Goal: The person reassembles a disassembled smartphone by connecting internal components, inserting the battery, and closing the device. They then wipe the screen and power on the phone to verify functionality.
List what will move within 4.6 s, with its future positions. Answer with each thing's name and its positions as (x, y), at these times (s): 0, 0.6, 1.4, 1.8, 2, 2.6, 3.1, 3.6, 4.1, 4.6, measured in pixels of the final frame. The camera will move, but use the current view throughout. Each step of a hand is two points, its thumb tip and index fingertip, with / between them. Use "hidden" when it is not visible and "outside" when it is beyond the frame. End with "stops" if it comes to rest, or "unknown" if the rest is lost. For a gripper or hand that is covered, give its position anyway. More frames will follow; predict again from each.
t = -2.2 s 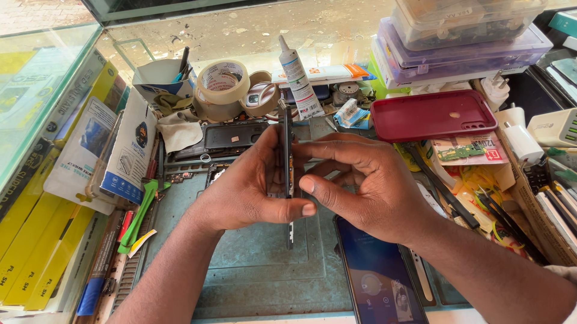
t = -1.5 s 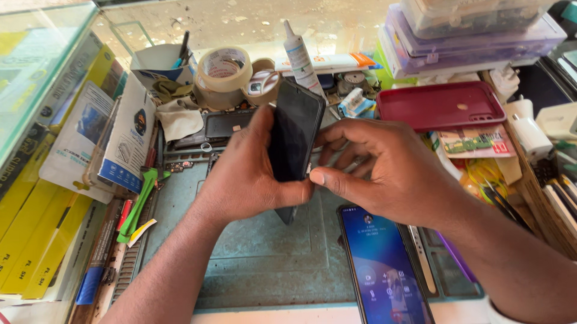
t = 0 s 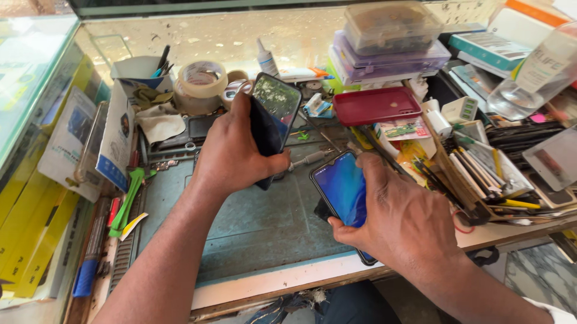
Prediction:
black Vivo smartphone: (271, 127) (271, 128) (278, 130) (279, 130) (276, 130) (274, 127) (267, 126) (260, 134) stops
smartphone with blue screen: (350, 203) (422, 149) outside (568, 143) (497, 71) outside outside hidden hidden hidden
left hand: (287, 151)/(253, 103) (286, 154)/(253, 111) (291, 158)/(258, 115) (292, 158)/(260, 117) (291, 158)/(258, 115) (286, 152)/(251, 106) (281, 151)/(245, 101) (275, 156)/(274, 120) (280, 155)/(272, 121) (278, 160)/(276, 112)
right hand: (337, 224)/(367, 159) (396, 169)/(459, 114) outside (538, 163)/outside (484, 89)/(534, 34) (406, 5)/(429, 11) (385, 2)/(389, 8) (277, 142)/(272, 146) (279, 141)/(277, 136) (284, 140)/(274, 112)

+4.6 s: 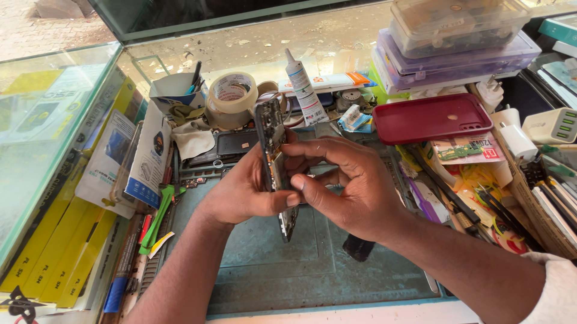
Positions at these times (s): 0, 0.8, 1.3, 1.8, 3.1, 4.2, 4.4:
left hand: (295, 200)/(298, 138) (299, 191)/(281, 136) (299, 195)/(273, 138) (300, 196)/(270, 140) (299, 198)/(263, 143) stops
right hand: (299, 182)/(288, 148) (302, 175)/(298, 170) (303, 177)/(299, 170) (303, 178)/(300, 172) stops

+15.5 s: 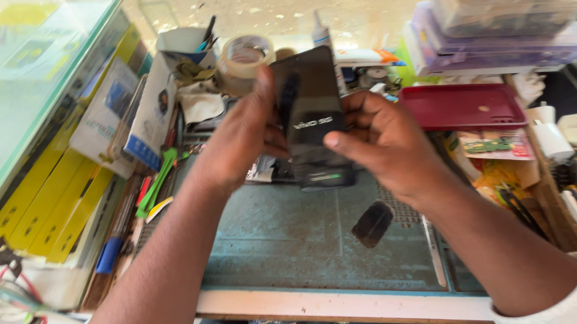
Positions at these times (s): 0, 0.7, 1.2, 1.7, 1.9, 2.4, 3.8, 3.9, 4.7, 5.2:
black Vivo smartphone: (312, 121) (305, 222) (307, 225) (303, 225) stops
small dark plastic film piece: (371, 224) (371, 224) (371, 224) (371, 224) (371, 224) (371, 224) (357, 135) (358, 134) (361, 133) (356, 137)
left hand: (257, 76)/(295, 99) (275, 138)/(259, 125) (264, 144)/(253, 134) (268, 145)/(261, 131) (271, 146)/(262, 133) (271, 141)/(265, 132) (277, 188)/(293, 123) (275, 187)/(293, 124) (271, 188)/(287, 126) (270, 189)/(288, 127)
right hand: (330, 140)/(330, 117) (306, 216)/(295, 202) (307, 223)/(302, 199) (320, 210)/(310, 202) (335, 204)/(319, 196) (379, 240)/(365, 199) (371, 137)/(373, 133) (372, 137)/(375, 134) (371, 139)/(366, 112) (368, 144)/(361, 108)

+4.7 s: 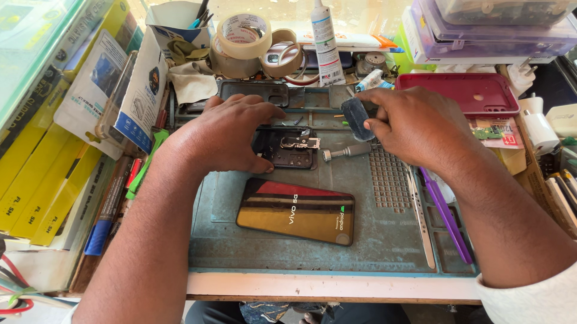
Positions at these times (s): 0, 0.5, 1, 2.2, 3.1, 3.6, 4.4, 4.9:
black Vivo smartphone: (296, 212) (296, 212) (296, 212) (292, 214) (304, 148) (295, 147) (297, 159) (296, 160)
small dark plastic film piece: (358, 120) (353, 123) (323, 98) stops
left hand: (266, 173)/(283, 110) (265, 174)/(285, 111) (277, 157)/(278, 110) (276, 141)/(278, 117) (238, 54)/(273, 90) (269, 106)/(273, 108) (278, 123)/(280, 124) (276, 101)/(276, 128)
right hand: (368, 126)/(364, 99) (365, 131)/(359, 94) (330, 160)/(333, 145) (286, 237)/(285, 184) (318, 146)/(307, 126) (309, 148)/(299, 127) (308, 166)/(297, 152) (306, 173)/(295, 152)

